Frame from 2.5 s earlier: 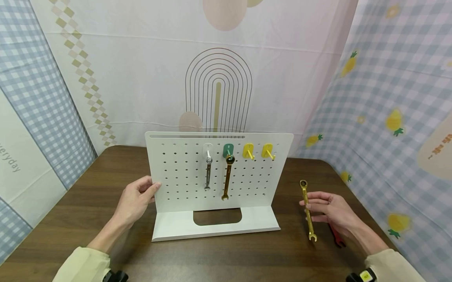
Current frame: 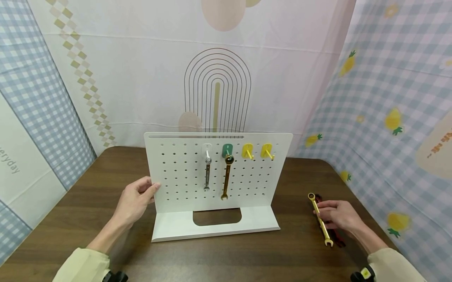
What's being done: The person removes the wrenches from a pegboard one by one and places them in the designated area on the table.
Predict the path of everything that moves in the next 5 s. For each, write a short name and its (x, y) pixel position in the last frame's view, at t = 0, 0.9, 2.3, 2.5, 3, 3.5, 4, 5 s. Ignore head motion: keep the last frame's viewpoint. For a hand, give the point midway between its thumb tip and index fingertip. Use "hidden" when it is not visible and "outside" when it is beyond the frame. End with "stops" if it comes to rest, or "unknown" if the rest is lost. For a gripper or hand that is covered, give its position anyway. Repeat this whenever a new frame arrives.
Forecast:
right hand: (318, 208) (320, 209) (325, 207) (325, 204) (316, 201) (302, 199) (293, 196) (269, 191)

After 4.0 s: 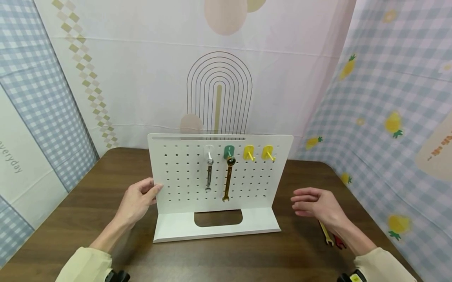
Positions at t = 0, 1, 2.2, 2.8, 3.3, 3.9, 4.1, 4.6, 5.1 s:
right hand: (294, 198) (270, 192) (252, 184) (244, 182) (237, 179) (230, 179) (229, 179) (226, 181) (226, 183)

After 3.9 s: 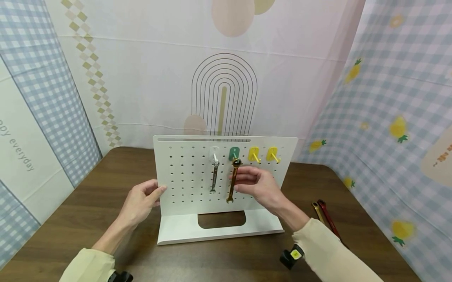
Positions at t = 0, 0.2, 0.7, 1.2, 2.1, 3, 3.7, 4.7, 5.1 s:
gold combination wrench: (233, 181) (234, 181) (233, 182) (234, 185) (237, 193) (238, 194) (242, 195) (254, 200) (257, 202)
right hand: (235, 181) (233, 181) (230, 183) (230, 184) (233, 185) (234, 183) (239, 185) (250, 191) (254, 193)

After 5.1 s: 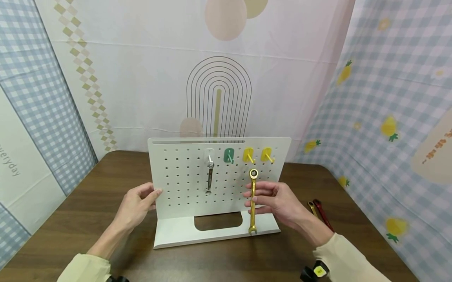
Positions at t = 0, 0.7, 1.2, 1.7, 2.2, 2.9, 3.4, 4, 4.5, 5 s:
gold combination wrench: (253, 202) (259, 203) (261, 203) (266, 203) (269, 203) (274, 203) (280, 204) (283, 205) (286, 206) (290, 206)
right hand: (250, 193) (255, 193) (259, 194) (263, 194) (266, 194) (271, 194) (277, 195) (281, 196) (283, 196) (286, 196)

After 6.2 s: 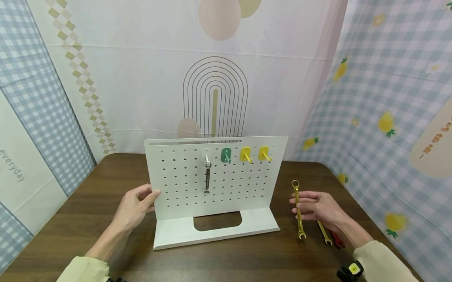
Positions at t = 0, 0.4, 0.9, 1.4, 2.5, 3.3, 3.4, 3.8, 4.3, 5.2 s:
gold combination wrench: (298, 209) (300, 209) (305, 212) (308, 215) (312, 219) (313, 220) (313, 220) (313, 219) (313, 221) (312, 227)
right hand: (294, 199) (296, 199) (300, 201) (304, 204) (310, 210) (312, 211) (312, 210) (312, 209) (312, 211) (312, 201)

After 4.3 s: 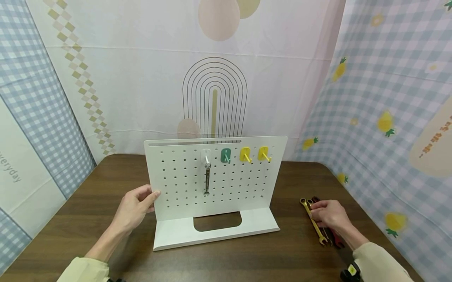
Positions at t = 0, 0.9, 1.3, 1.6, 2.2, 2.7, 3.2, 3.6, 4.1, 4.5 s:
right hand: (312, 211) (312, 201) (302, 197) (298, 197) (290, 194) (283, 194) (276, 194) (270, 194) (261, 191) (256, 190)

